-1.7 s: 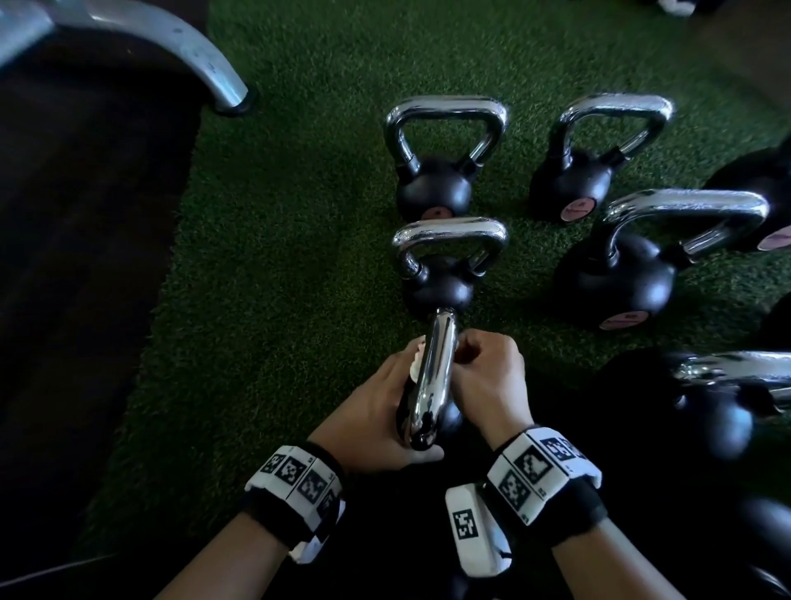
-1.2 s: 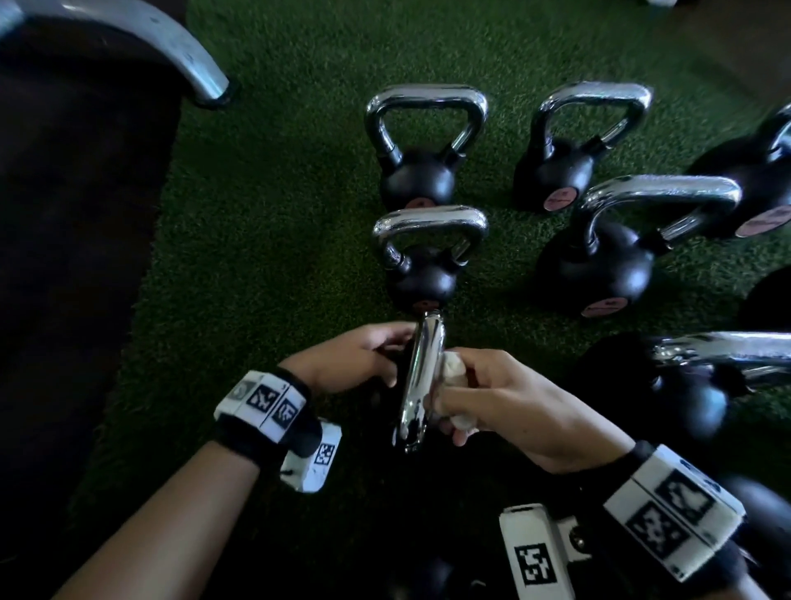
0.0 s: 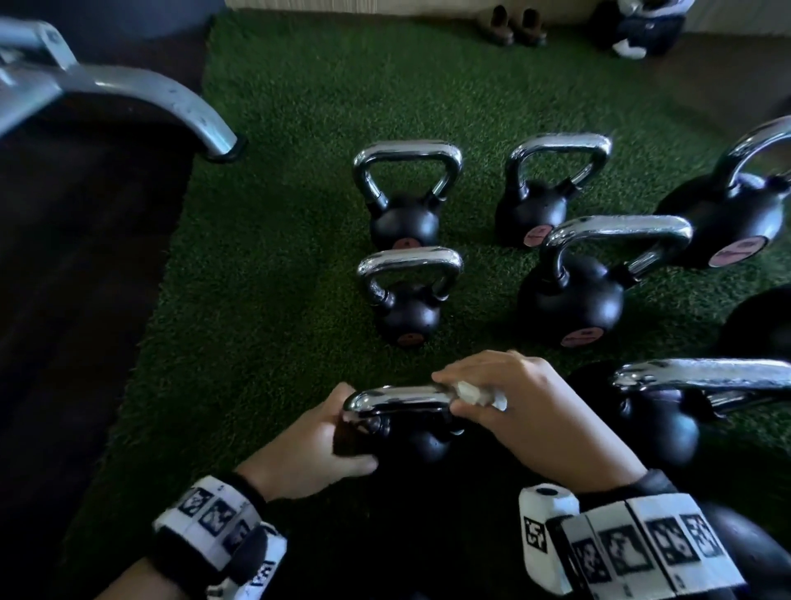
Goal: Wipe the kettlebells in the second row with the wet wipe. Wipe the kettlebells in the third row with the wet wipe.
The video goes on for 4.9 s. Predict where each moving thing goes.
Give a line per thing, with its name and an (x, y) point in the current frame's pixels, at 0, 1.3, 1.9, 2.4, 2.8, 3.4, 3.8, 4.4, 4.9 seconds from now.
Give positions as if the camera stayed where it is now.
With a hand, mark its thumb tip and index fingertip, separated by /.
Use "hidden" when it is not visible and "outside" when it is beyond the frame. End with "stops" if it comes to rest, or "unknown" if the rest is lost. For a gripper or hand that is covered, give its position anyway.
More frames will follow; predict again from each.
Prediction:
white wet wipe: (480, 396) (455, 224) (418, 253) (441, 256) (466, 278) (471, 253) (394, 210) (402, 253) (377, 272)
left hand: (378, 456)/(374, 413) (406, 291)/(399, 296) (403, 293)/(394, 293) (403, 291)/(397, 289) (401, 291)/(391, 296) (343, 297)/(354, 294) (382, 212)/(406, 215) (392, 244)/(409, 231) (366, 271)/(376, 249)
right hand: (452, 405)/(432, 372) (444, 231)/(445, 217) (432, 257)/(420, 250) (452, 258)/(440, 244) (458, 274)/(453, 268) (468, 255)/(468, 240) (398, 218)/(408, 206) (456, 307)/(456, 277) (420, 312)/(428, 295)

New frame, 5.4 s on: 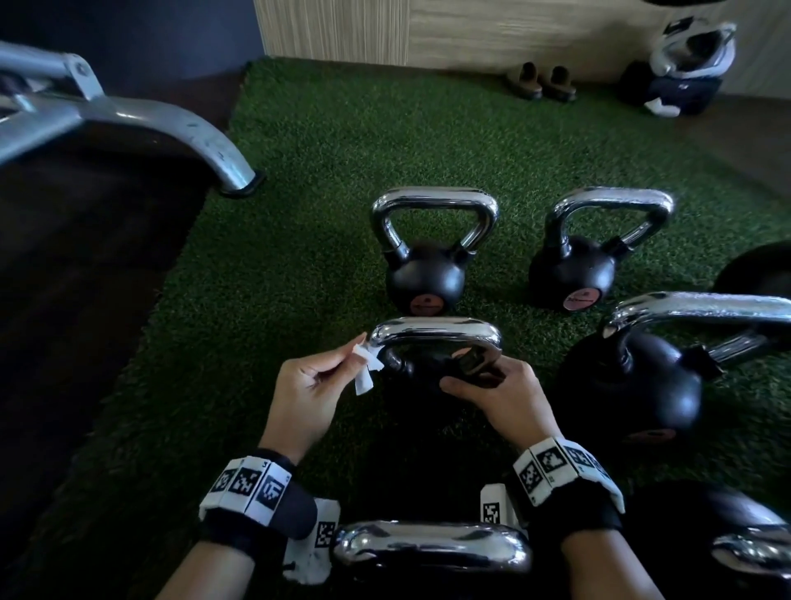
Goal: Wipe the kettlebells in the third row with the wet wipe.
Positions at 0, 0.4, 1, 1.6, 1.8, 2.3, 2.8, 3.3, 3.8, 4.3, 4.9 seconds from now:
white wet wipe: (366, 366) (383, 352) (426, 328) (431, 315) (433, 363) (428, 411) (409, 382) (418, 317) (480, 321) (456, 306) (448, 293)
black kettlebell with chrome handle: (429, 369) (438, 362) (435, 362) (438, 360) (442, 363) (445, 363) (436, 363) (435, 383) (436, 369) (437, 366) (431, 357)
left hand: (360, 360)/(365, 340) (377, 345)/(383, 331) (428, 311)/(429, 301) (430, 314)/(429, 290) (432, 355)/(433, 339) (433, 408)/(433, 386) (406, 384)/(412, 366) (419, 315)/(399, 276) (413, 422)/(423, 325) (459, 416)/(440, 336) (450, 415)/(437, 344)
right hand: (442, 384)/(454, 367) (456, 407)/(463, 391) (426, 378)/(431, 354) (431, 376)/(437, 354) (433, 377)/(438, 356) (432, 379)/(439, 354) (436, 378)/(439, 358) (429, 320)/(424, 285) (478, 322)/(486, 304) (445, 296)/(446, 300) (451, 295)/(450, 277)

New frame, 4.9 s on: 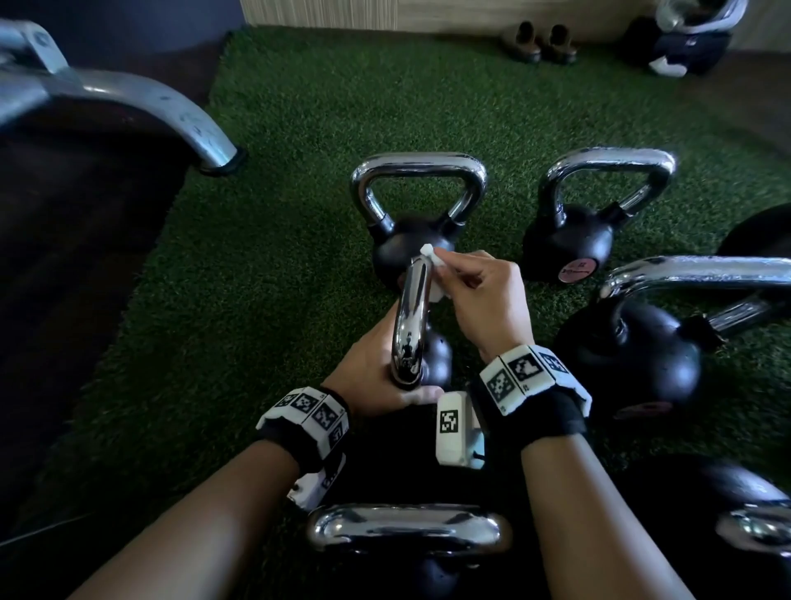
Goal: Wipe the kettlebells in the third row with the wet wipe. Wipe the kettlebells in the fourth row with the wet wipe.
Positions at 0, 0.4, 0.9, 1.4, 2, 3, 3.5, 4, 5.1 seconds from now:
white wet wipe: (433, 266) (408, 288) (410, 353) (431, 378) (428, 348) hidden hidden (447, 269) (508, 207)
black kettlebell with chrome handle: (418, 334) (407, 326) (400, 323) (410, 338) (412, 340) (420, 343) (420, 342) (415, 344) (412, 344)
left hand: (438, 393)/(424, 320) (433, 378)/(435, 337) (430, 375)/(424, 359) (436, 398)/(426, 335) (428, 400)/(416, 346) (430, 404)/(423, 316) (433, 404)/(427, 320) (435, 385)/(398, 283) (328, 280)/(352, 267)
right hand: (435, 268)/(435, 249) (407, 285)/(407, 264) (400, 353)/(406, 336) (416, 362)/(404, 352) (426, 343)/(408, 327) (419, 305)/(437, 295) (435, 295)/(442, 297) (443, 269)/(423, 249) (493, 208)/(505, 167)

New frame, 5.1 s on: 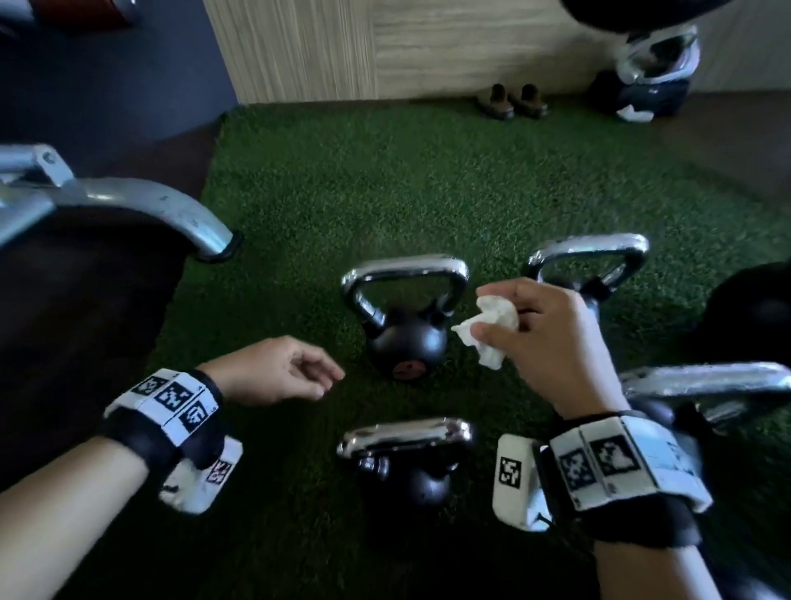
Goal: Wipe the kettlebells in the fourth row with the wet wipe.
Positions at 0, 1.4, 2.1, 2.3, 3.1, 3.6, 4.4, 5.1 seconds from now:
white wet wipe: (488, 329) (424, 260) (468, 302) (467, 308) (403, 283) (381, 244) (341, 282) (358, 324)
black kettlebell with chrome handle: (407, 319) (396, 315) (401, 309) (401, 310) (385, 255) (385, 255) (398, 293) (402, 299)
left hand: (321, 398)/(344, 381) (400, 331)/(382, 314) (400, 331)/(380, 308) (398, 332)/(378, 313) (382, 257)/(410, 278) (375, 244)/(381, 234) (337, 288)/(338, 269) (359, 325)/(355, 313)
right hand: (474, 330)/(481, 292) (424, 263)/(414, 250) (468, 279)/(462, 276) (459, 291)/(460, 286) (402, 280)/(403, 265) (461, 273)/(465, 256) (420, 329)/(429, 308) (425, 339)/(437, 318)

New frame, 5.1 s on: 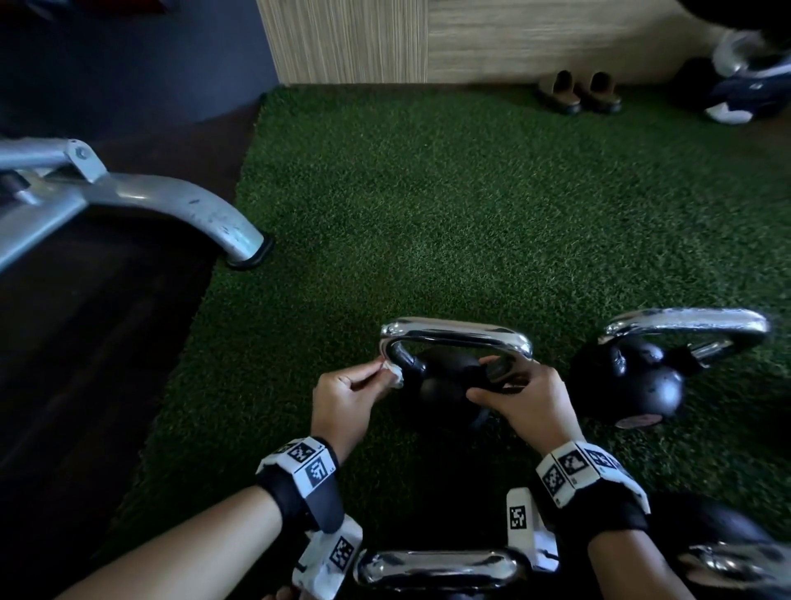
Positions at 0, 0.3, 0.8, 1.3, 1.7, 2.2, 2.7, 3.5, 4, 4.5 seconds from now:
white wet wipe: (393, 372) (409, 345) (431, 337) (437, 307) (452, 364) (463, 432) (427, 376) (488, 309) (487, 331) (477, 320)
left hand: (394, 375)/(390, 360) (410, 347)/(405, 334) (434, 334)/(427, 325) (436, 311)/(436, 301) (447, 357)/(442, 348) (461, 434)/(457, 416) (418, 387)/(418, 372) (421, 368)/(429, 326) (471, 422)/(437, 351) (452, 459)/(457, 351)
right hand: (469, 399)/(485, 372) (498, 418)/(512, 421) (448, 389)/(460, 358) (449, 385)/(457, 364) (452, 386)/(457, 377) (458, 385)/(461, 374) (488, 343)/(488, 324) (493, 312)/(498, 297) (487, 328)/(494, 310) (469, 317)/(477, 304)

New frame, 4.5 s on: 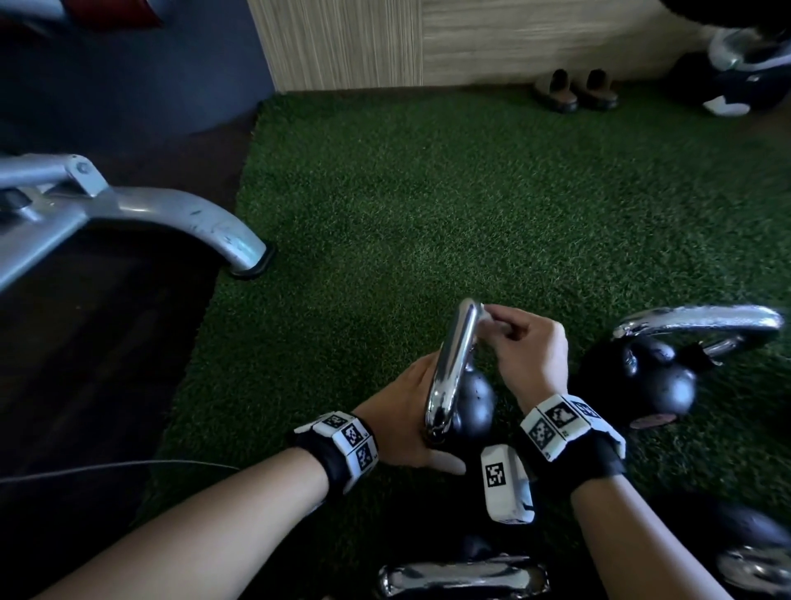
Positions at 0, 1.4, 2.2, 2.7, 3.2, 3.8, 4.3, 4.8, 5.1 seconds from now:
white wet wipe: (486, 324) (449, 362) (440, 394) (435, 413) (445, 394) (472, 343) (481, 327) (484, 341) (485, 349)
black kettlebell with chrome handle: (460, 381) (453, 360) (449, 381) stops
left hand: (465, 466)/(467, 356) (470, 414)/(475, 353) (460, 430)/(443, 399) (449, 440)/(443, 405) (460, 448)/(447, 388) (455, 447)/(456, 358) (451, 446)/(446, 355) (448, 442)/(444, 360) (445, 458)/(441, 339)
right hand: (477, 322)/(484, 308) (447, 368)/(452, 351) (439, 397)/(431, 391) (435, 406)/(428, 398) (444, 390)/(432, 363) (460, 358)/(493, 338) (467, 336)/(493, 332) (475, 334)/(489, 332) (480, 340)/(495, 332)

